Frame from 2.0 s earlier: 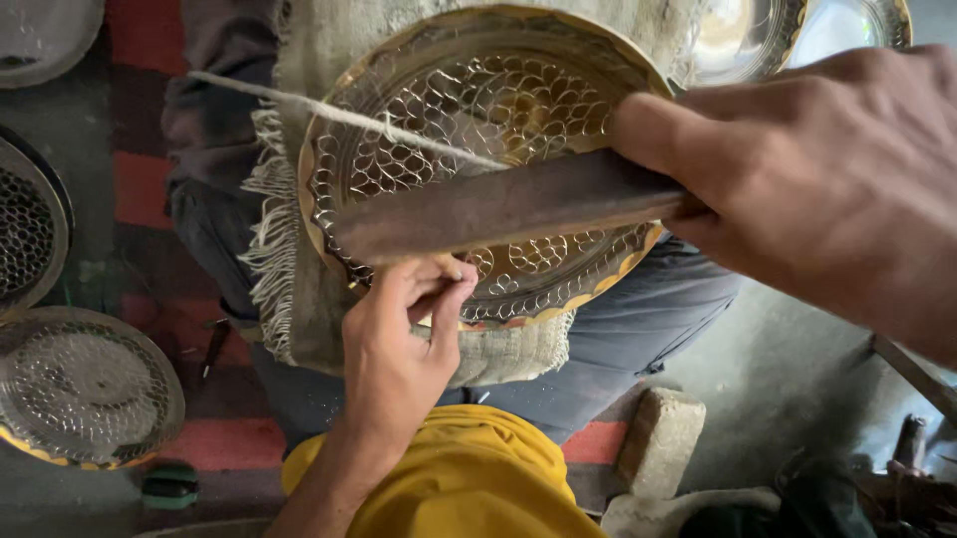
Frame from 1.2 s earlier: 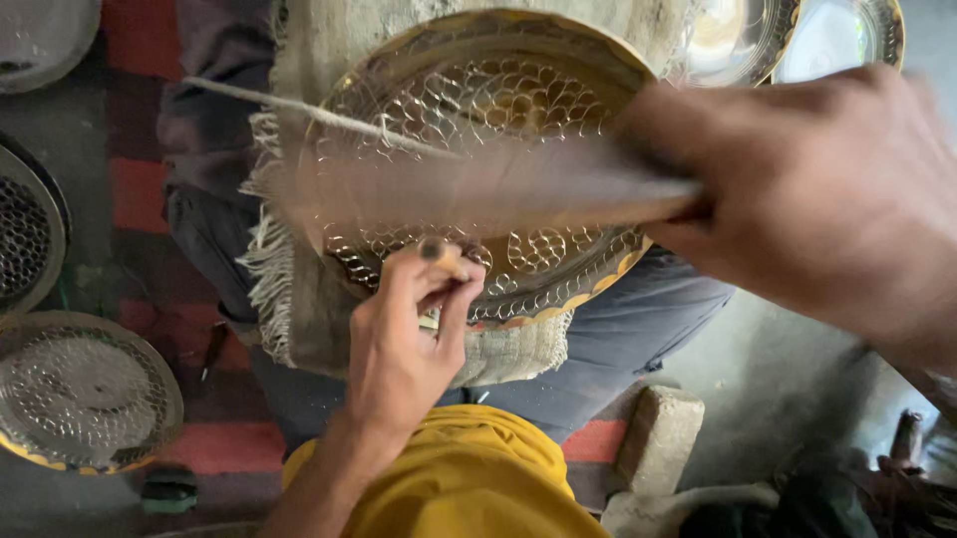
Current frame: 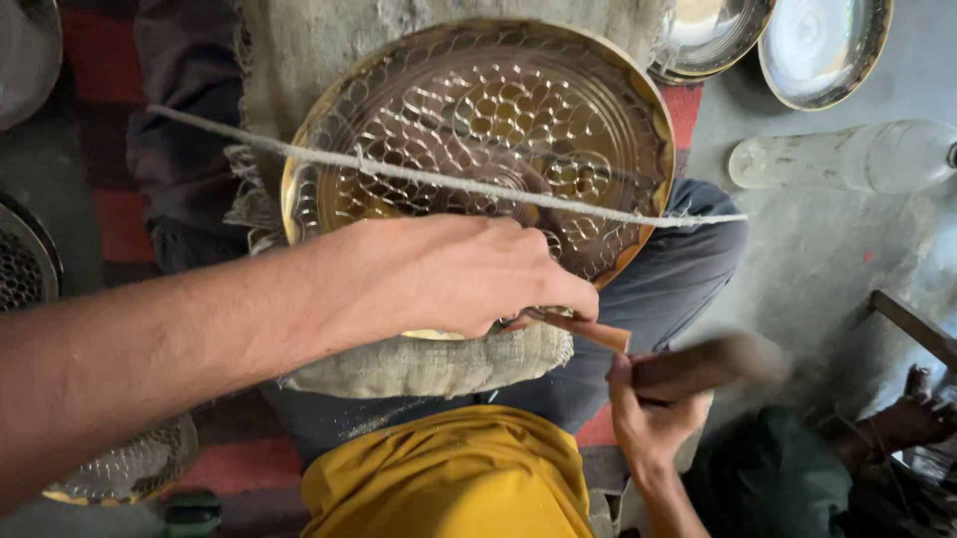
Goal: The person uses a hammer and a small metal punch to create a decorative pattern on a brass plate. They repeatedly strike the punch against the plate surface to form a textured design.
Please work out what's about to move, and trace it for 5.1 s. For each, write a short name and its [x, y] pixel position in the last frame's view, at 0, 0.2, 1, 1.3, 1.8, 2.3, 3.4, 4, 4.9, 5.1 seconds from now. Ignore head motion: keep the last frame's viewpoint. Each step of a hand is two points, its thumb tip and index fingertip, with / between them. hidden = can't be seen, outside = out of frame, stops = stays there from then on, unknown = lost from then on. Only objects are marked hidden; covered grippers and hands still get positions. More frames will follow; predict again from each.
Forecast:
wooden mallet stick: [703, 368] [698, 358] [656, 363] [739, 287] [783, 95] [846, 114] [754, 127] [752, 340] [723, 374] [657, 374]
small wooden-handled punch: [580, 327] [581, 345] [576, 333] [637, 317] [300, 152] [361, 140] [531, 265] [596, 322] [591, 349] [588, 351]
white rope: [449, 182] [449, 182] [449, 182] [449, 182] [452, 180] [479, 95] [471, 102] stops
left hand: [500, 308]/[577, 318] [498, 312]/[569, 325] [495, 323]/[569, 324] [481, 309]/[567, 290] [264, 221]/[281, 143] [380, 228]/[375, 175] [516, 291]/[524, 251] [509, 299]/[588, 305] [510, 319]/[592, 340] [510, 317]/[583, 338]
right hand: [619, 359]/[639, 365] [606, 349]/[624, 351] [613, 353]/[623, 359] [628, 321]/[654, 313] [653, 194]/[684, 175] [699, 178]/[731, 168] [704, 231]/[753, 204] [653, 341]/[676, 349] [619, 343]/[628, 350] [611, 352]/[623, 362]

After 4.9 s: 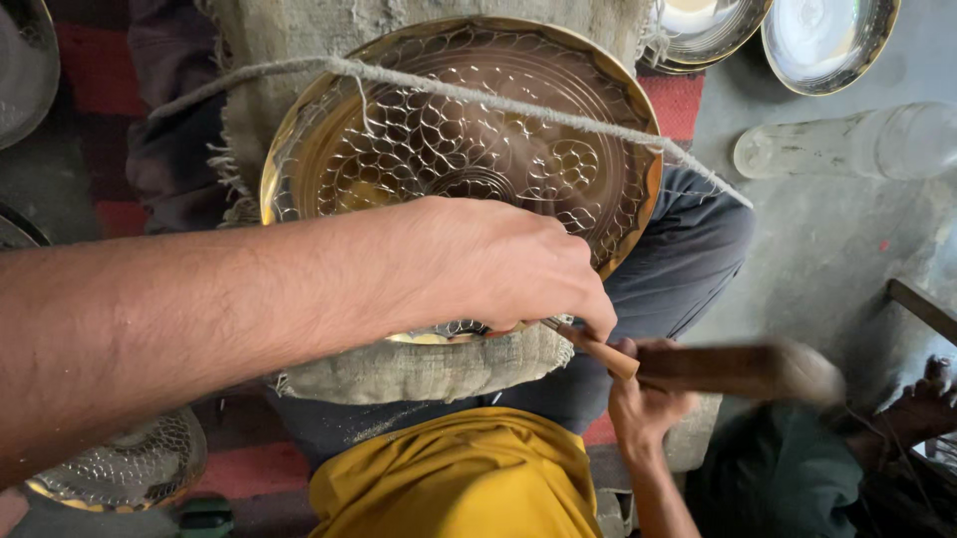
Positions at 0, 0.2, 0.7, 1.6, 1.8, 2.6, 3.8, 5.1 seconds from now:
wooden mallet stick: [733, 371] [663, 372] [822, 337] [693, 100] [589, 222] [703, 338] [824, 349] [692, 109]
small wooden-handled punch: [592, 348] [589, 351] [598, 309] [510, 257] [530, 269] [604, 314] [608, 317] [505, 253]
left hand: [507, 319]/[593, 339] [507, 317]/[584, 337] [504, 288]/[591, 288] [506, 285]/[497, 238] [508, 280]/[503, 241] [503, 289]/[592, 290] [521, 285]/[578, 293] [507, 275]/[502, 239]
right hand: [624, 341]/[634, 348] [616, 350]/[628, 360] [660, 341]/[672, 349] [748, 196]/[791, 179] [719, 215]/[759, 175] [656, 330]/[663, 344] [655, 337]/[662, 340] [688, 197]/[730, 174]

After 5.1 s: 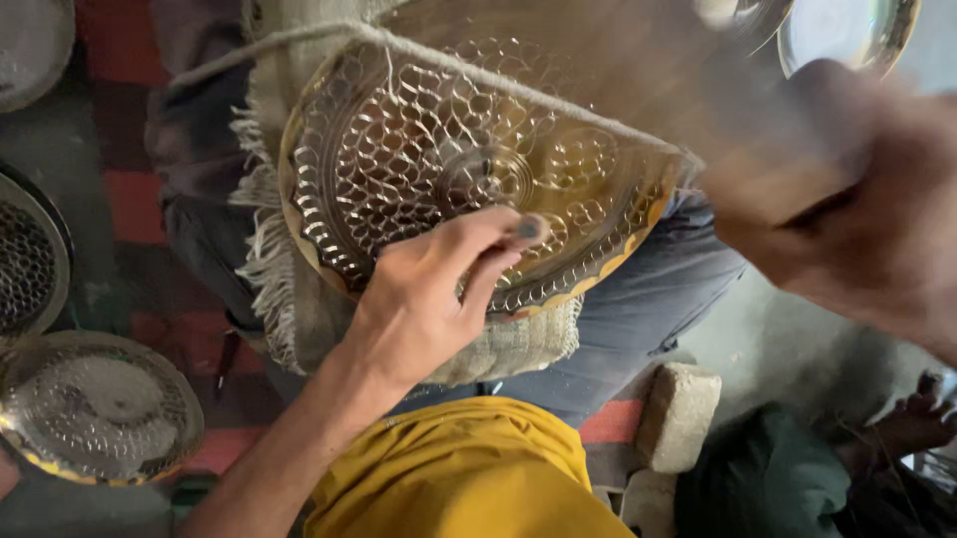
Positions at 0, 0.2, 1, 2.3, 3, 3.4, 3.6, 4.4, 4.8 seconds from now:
wooden mallet stick: [710, 97] [743, 118] [735, 298] [707, 195] [548, 92] [636, 96] [856, 94] [754, 292] [783, 336]
small wooden-handled punch: [516, 236] [557, 233] [624, 290] [573, 241] [486, 225] [533, 222] [571, 227] [626, 299] [625, 300]
left hand: [516, 259]/[514, 221] [526, 257]/[552, 212] [539, 258]/[611, 265] [509, 253]/[562, 212] [507, 243]/[487, 210] [523, 243]/[529, 202] [526, 249]/[557, 211] [545, 251]/[614, 270] [554, 253]/[595, 269]
right hand: [701, 186]/[745, 164] [733, 220]/[768, 180] [639, 334]/[649, 337] [747, 246]/[783, 231] [745, 189]/[774, 120] [740, 174]/[766, 155] [752, 218]/[784, 198] [645, 328]/[650, 331] [652, 325]/[663, 331]

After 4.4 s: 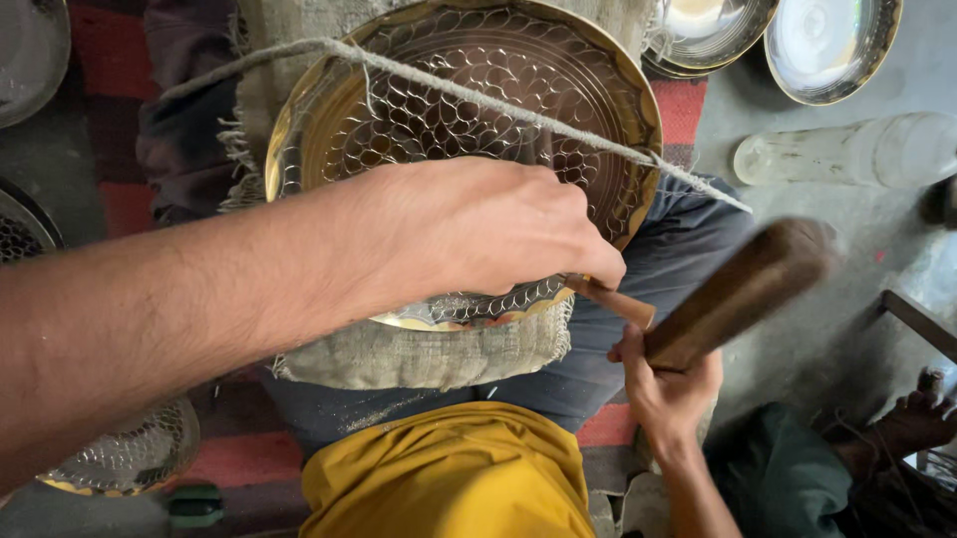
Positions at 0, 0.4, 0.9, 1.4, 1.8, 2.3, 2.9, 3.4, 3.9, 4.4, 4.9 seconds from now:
wooden mallet stick: [740, 291] [768, 334] [744, 216] [660, 112] [515, 117] [584, 120] [794, 218] [704, 295] [842, 118] [518, 135] [603, 82]
small wooden-handled punch: [610, 299] [609, 300] [574, 241] [514, 225] [447, 223] [522, 207] [609, 244] [609, 278] [546, 216] [442, 221] [433, 227]
left hand: [531, 253]/[598, 271] [539, 255]/[579, 270] [491, 242]/[558, 221] [490, 262]/[495, 214] [470, 237]/[441, 205] [503, 243]/[506, 207] [507, 228]/[610, 228] [529, 236]/[566, 243] [507, 232]/[542, 203] [470, 239]/[443, 213] [470, 231]/[441, 212]
right hand: [634, 329]/[640, 332] [641, 326]/[652, 331] [730, 259]/[758, 262] [715, 206]/[746, 181] [697, 202]/[715, 142] [709, 164]/[757, 140] [648, 294]/[649, 277] [653, 295]/[654, 296] [715, 200]/[735, 179] [684, 148]/[689, 106] [666, 152]/[665, 110]

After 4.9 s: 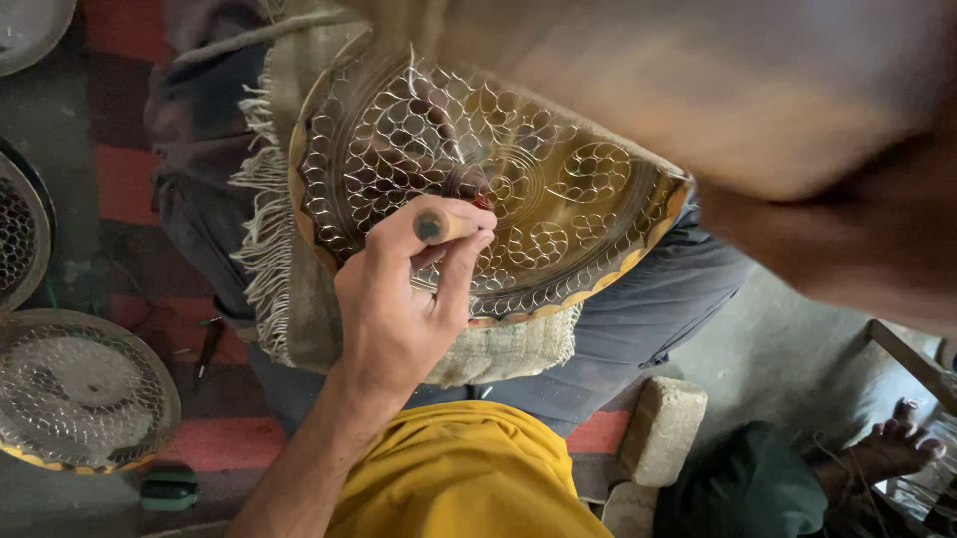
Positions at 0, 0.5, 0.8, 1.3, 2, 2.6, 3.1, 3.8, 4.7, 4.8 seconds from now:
wooden mallet stick: [643, 82] [641, 137] [840, 159] [824, 321] [587, 126] [524, 124] [464, 123] [788, 203] [871, 97] [591, 119]
small wooden-handled punch: [446, 226] [557, 206] [605, 227] [622, 277] [504, 200] [418, 220] [433, 199] [601, 254] [529, 197] [490, 200]
left hand: [485, 232]/[455, 210] [517, 235]/[537, 185] [521, 226]/[598, 204] [533, 233]/[596, 239] [494, 227]/[494, 176] [465, 232]/[428, 219] [463, 214]/[439, 188] [487, 212]/[588, 219] [492, 232]/[520, 185] [479, 233]/[482, 174]
right hand: [705, 164]/[710, 117] [728, 198]/[780, 165] [687, 266]/[707, 263] [683, 288]/[698, 296] [732, 156]/[752, 138] [692, 127]/[705, 95] [699, 129]/[715, 95] [650, 280]/[671, 267] [722, 188]/[754, 190] [690, 155]/[726, 146]

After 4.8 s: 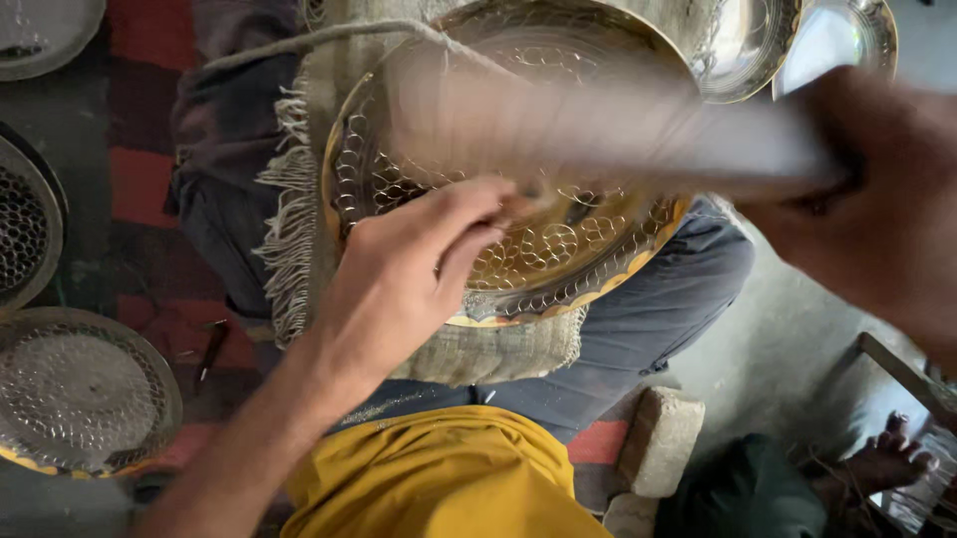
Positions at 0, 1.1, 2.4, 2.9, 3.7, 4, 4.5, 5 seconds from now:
wooden mallet stick: [613, 131] [347, 143] [745, 337] [842, 176] [804, 171] [819, 226] [795, 340] [674, 278]
small wooden-handled punch: [519, 206] [402, 234] [609, 289] [562, 235] [598, 236] [606, 256] [597, 279] [588, 269]
left hand: [506, 238]/[513, 180] [472, 244]/[421, 234] [518, 244]/[580, 250] [496, 237]/[548, 218] [500, 250]/[575, 226] [483, 237]/[585, 226] [503, 235]/[577, 247] [485, 232]/[573, 239]
right hand: [709, 167]/[745, 159] [637, 111]/[624, 80] [659, 311]/[671, 314] [736, 238]/[759, 239] [662, 278]/[687, 251] [691, 278]/[707, 276] [638, 324]/[643, 336] [657, 302]/[670, 312]

